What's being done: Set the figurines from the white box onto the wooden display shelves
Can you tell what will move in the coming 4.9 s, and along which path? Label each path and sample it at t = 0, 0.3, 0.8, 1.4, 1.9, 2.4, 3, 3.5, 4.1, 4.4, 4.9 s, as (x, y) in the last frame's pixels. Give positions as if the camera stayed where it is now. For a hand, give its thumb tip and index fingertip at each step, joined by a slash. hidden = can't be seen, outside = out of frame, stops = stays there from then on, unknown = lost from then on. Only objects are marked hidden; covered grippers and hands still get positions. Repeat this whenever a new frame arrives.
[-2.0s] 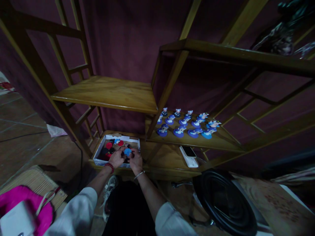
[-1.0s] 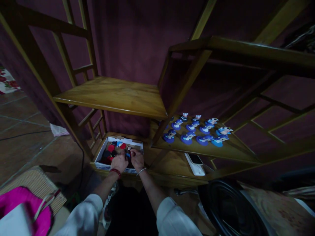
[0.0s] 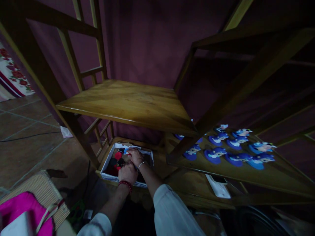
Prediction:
small white and blue figurine: (126, 151) (126, 151) (130, 152) (135, 152) (141, 159) (146, 169) (154, 184) (169, 197) (173, 204) (174, 205) (175, 209)
round blue figurine base: hidden hidden hidden hidden (136, 166) (140, 173) (148, 192) (165, 219) (169, 225) (170, 225) (172, 231)
left hand: (134, 168)/(132, 166) (134, 167)/(132, 166) (135, 167)/(132, 165) (134, 169)/(133, 165) (133, 167)/(133, 164) (135, 173)/(136, 169) (146, 192)/(147, 185) (165, 222)/(159, 207) (170, 233)/(166, 207) (169, 234)/(166, 211) outside/(168, 218)

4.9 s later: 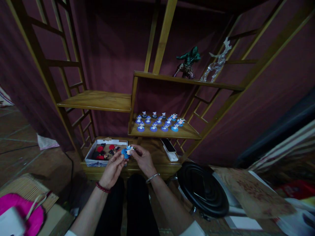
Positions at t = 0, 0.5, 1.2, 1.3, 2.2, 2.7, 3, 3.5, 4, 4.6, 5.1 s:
left hand: (124, 156)/(124, 151) (125, 156)/(125, 152) (125, 156)/(126, 153) (125, 156)/(126, 154) (124, 155)/(128, 155) (123, 154)/(129, 154) (122, 154)/(129, 154) (123, 154)/(129, 155) (123, 154)/(129, 155) (123, 155)/(129, 155) (124, 157)/(126, 154)
right hand: (131, 151)/(130, 146) (131, 152)/(130, 146) (132, 151)/(130, 146) (132, 151)/(131, 146) (132, 151)/(131, 146) (131, 152)/(129, 146) (131, 153)/(128, 146) (130, 154)/(127, 147) (130, 154)/(128, 147) (130, 154)/(128, 149) (130, 156)/(126, 151)

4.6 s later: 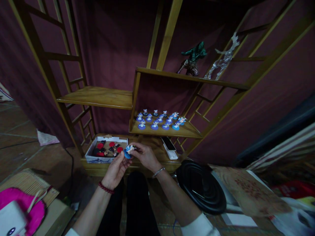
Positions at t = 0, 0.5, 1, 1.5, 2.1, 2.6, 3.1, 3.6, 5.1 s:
left hand: (124, 152)/(130, 152) (125, 155)/(127, 152) (127, 158)/(126, 149) (126, 157)/(125, 148) (127, 158)/(126, 148) (129, 157)/(126, 148) (127, 157)/(126, 149) (125, 157)/(126, 152) (126, 159)/(128, 157)

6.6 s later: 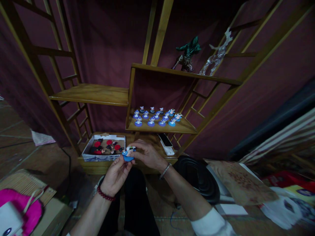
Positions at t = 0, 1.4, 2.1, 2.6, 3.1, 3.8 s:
small white and blue figurine: (130, 150) (131, 149) (130, 147) (130, 147) (132, 150) (131, 161)
round blue figurine base: (128, 157) (129, 155) (128, 153) (128, 153) (129, 156) (128, 169)
left hand: (125, 156)/(127, 154) (125, 153)/(128, 151) (126, 152)/(128, 150) (126, 153)/(130, 150) (126, 156)/(127, 151) (125, 169)/(126, 165)
right hand: (130, 154)/(126, 148) (131, 152)/(128, 145) (132, 152)/(130, 144) (132, 154)/(131, 145) (131, 155)/(130, 149) (130, 168)/(127, 161)

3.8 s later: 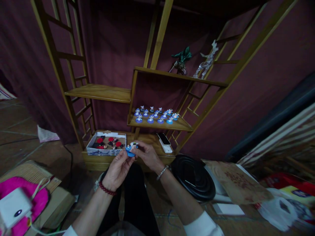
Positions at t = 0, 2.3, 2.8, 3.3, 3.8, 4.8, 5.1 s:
small white and blue figurine: (133, 146) (126, 141) (127, 142) (129, 144) (130, 138) (138, 138) (148, 139)
round blue figurine base: (130, 153) (122, 146) (125, 147) (126, 149) (128, 144) (137, 143) (147, 143)
right hand: (133, 150)/(130, 146) (124, 143)/(122, 140) (127, 145)/(125, 140) (128, 146)/(126, 143) (130, 143)/(130, 136) (138, 146)/(140, 137) (148, 146)/(149, 136)

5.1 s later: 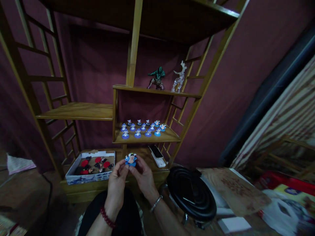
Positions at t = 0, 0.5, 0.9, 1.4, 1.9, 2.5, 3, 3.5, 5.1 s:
small white and blue figurine: (132, 158) (144, 156) (151, 152) (158, 150) (166, 144) (172, 139) (172, 134) (171, 131) (169, 130)
round blue figurine base: (131, 163) (143, 161) (151, 157) (157, 155) (165, 148) (171, 142) (172, 136) (170, 134) (168, 133)
left hand: (129, 165)/(127, 160) (142, 162)/(140, 158) (150, 157)/(148, 154) (157, 155)/(156, 152) (163, 152)/(163, 147) (167, 148)/(169, 141) (170, 144)/(171, 136) (170, 141)/(171, 136) (170, 144)/(170, 136)
right hand: (131, 168)/(133, 155) (143, 164)/(145, 154) (151, 160)/(152, 151) (159, 157)/(159, 149) (166, 151)/(167, 144) (170, 144)/(171, 139) (172, 138)/(173, 134) (169, 137)/(170, 133) unknown

